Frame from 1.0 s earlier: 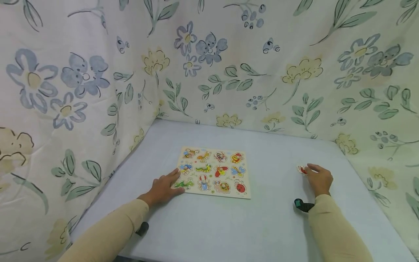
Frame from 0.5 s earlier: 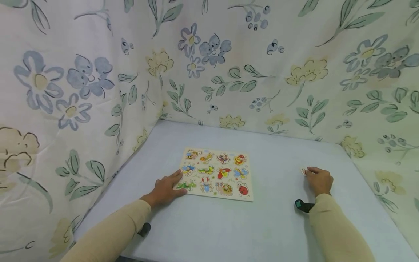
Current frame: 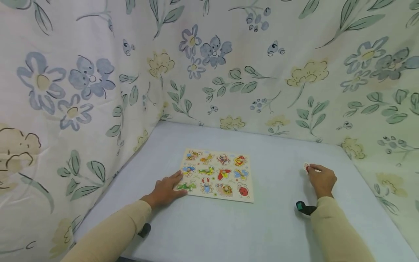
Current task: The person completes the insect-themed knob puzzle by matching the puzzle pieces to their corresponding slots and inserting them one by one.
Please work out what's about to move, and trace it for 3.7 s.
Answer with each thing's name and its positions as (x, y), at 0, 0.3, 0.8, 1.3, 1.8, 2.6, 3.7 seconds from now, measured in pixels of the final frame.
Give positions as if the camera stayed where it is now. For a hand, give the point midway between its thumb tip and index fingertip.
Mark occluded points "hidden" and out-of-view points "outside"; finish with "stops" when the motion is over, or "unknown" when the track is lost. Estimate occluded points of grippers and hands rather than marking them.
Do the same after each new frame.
red ladybug puzzle piece: (308, 168) (303, 168) (294, 167) (282, 167) (263, 169) (245, 178) (242, 190)
right hand: (312, 167) (309, 166) (300, 166) (288, 167) (268, 168) (245, 178) (241, 189)

